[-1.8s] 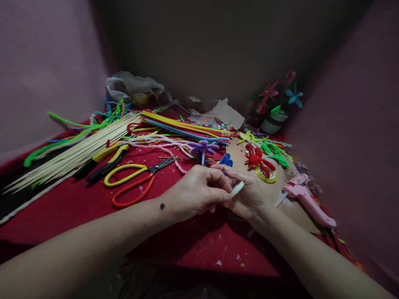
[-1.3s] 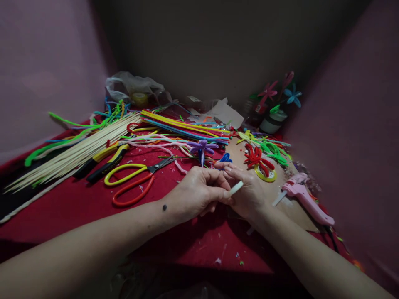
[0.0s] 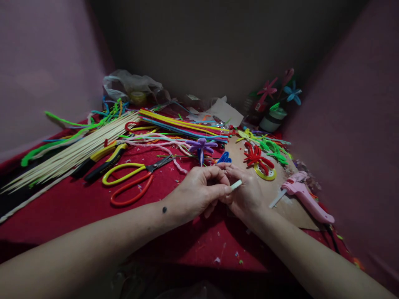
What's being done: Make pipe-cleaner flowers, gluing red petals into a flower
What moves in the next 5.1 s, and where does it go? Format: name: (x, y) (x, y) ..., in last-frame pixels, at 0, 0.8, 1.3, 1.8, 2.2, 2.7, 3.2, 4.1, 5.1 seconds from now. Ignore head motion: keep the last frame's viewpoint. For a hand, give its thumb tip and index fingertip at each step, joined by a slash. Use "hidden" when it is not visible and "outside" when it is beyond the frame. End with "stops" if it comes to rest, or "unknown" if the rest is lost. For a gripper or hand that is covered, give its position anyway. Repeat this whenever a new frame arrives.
white perforated tape spool: (236, 185) (230, 183) (233, 181) (239, 185) (240, 196) stops
purple pipe-cleaner flower: (202, 146) (202, 146) (202, 146) (202, 147) (204, 137) (219, 124) (223, 128) (229, 136) (278, 119)
single blue pipe-cleaner loop: hidden hidden hidden hidden (207, 161) (227, 126) (221, 126) (210, 153) (267, 117)
bunch of blue pipe-cleaner petals: (224, 158) (224, 158) (224, 158) (224, 158) (224, 158) (224, 158) (224, 158) (224, 158) (222, 175)
left hand: (233, 189)/(229, 192) (227, 176)/(222, 186) (228, 180)/(224, 188) (209, 168)/(200, 177) (213, 168)/(203, 170) (227, 166)/(218, 169) (230, 155)/(223, 150) (230, 159)/(223, 160) (227, 168)/(220, 169)
right hand: (226, 169)/(222, 166) (226, 166)/(224, 165) (240, 164)/(236, 159) (237, 173)/(230, 177) (236, 180)/(234, 182) (219, 176)/(216, 182) (216, 175)/(218, 182) (219, 175)/(216, 183) (275, 144)/(270, 146)

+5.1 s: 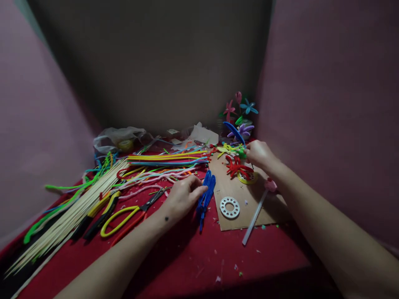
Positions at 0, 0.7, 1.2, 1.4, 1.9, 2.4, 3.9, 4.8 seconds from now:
purple pipe-cleaner flower: (241, 131) (239, 140) stops
single blue pipe-cleaner loop: (234, 132) (226, 144) stops
thin dark stem wire: hidden hidden hidden hidden hidden hidden (181, 187) (192, 227)
left hand: (207, 188)/(203, 190) (204, 197)/(202, 191) (168, 163)/(169, 164) (168, 175)/(170, 177) (167, 186)/(168, 190) (157, 180)/(155, 184) (176, 178)/(179, 184) (191, 199)/(191, 201)
right hand: (246, 152)/(244, 154) (213, 169)/(213, 174) (206, 186)/(202, 187) (206, 188)/(202, 191) (203, 196)/(201, 201) (202, 190)/(197, 193) (193, 205)/(193, 207) (184, 228)/(191, 239)

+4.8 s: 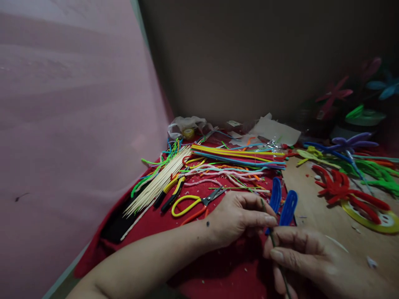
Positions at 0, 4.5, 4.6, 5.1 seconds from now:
thin dark stem wire: (279, 262) (261, 292) stops
bundle of white flower stamens: hidden (220, 145) (238, 159) (300, 201)
left hand: (280, 222)/(275, 222) (221, 133)/(218, 137) (242, 146)/(237, 148) (309, 195)/(303, 200)
right hand: (264, 254)/(270, 271) (266, 223)/(257, 230) (276, 209)/(256, 204) (292, 204)/(277, 211)

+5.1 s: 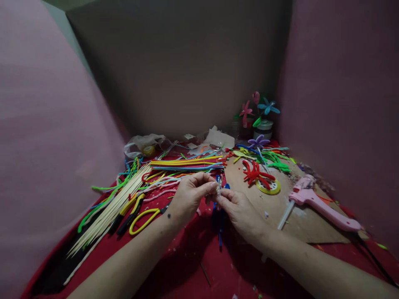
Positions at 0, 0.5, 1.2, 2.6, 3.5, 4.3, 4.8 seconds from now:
bundle of white flower stamens: (217, 189) (212, 190) (209, 192) (214, 190) (207, 195) hidden hidden
left hand: (218, 184)/(217, 188) (214, 181)/(215, 181) (206, 177)/(203, 182) (211, 192)/(211, 188) (210, 192)/(208, 197) unknown
right hand: (213, 193)/(208, 201) (210, 201)/(209, 210) (209, 204)/(208, 213) (214, 195)/(213, 204) (209, 208)/(208, 213) unknown

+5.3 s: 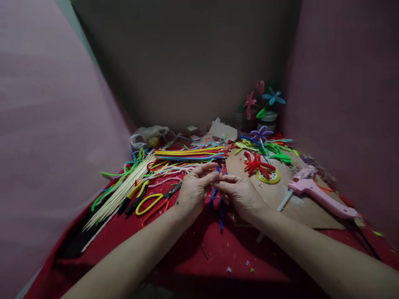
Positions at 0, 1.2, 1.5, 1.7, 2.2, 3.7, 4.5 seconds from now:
left hand: (220, 174)/(217, 166) (215, 175)/(212, 169) (211, 172)/(213, 166) (209, 170)/(214, 168) (215, 176)/(216, 176) (211, 172)/(215, 175) (214, 176)/(216, 176)

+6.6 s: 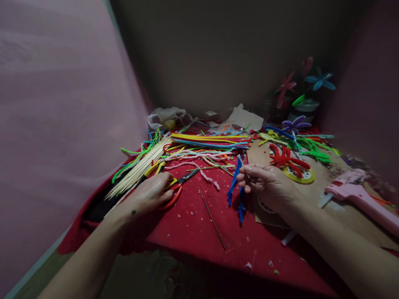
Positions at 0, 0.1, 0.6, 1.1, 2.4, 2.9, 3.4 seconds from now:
red and yellow scissors: (172, 188) (171, 189) (161, 198) hidden (165, 179) (164, 193) (178, 189)
left hand: (173, 191)/(173, 187) (170, 191)/(171, 186) (167, 199)/(164, 198) unknown
right hand: (244, 168)/(242, 171) (244, 169)/(242, 172) (243, 170)/(241, 172) (243, 170)/(241, 173) (243, 169)/(242, 173) (235, 168)/(231, 169) (201, 161)/(202, 164)

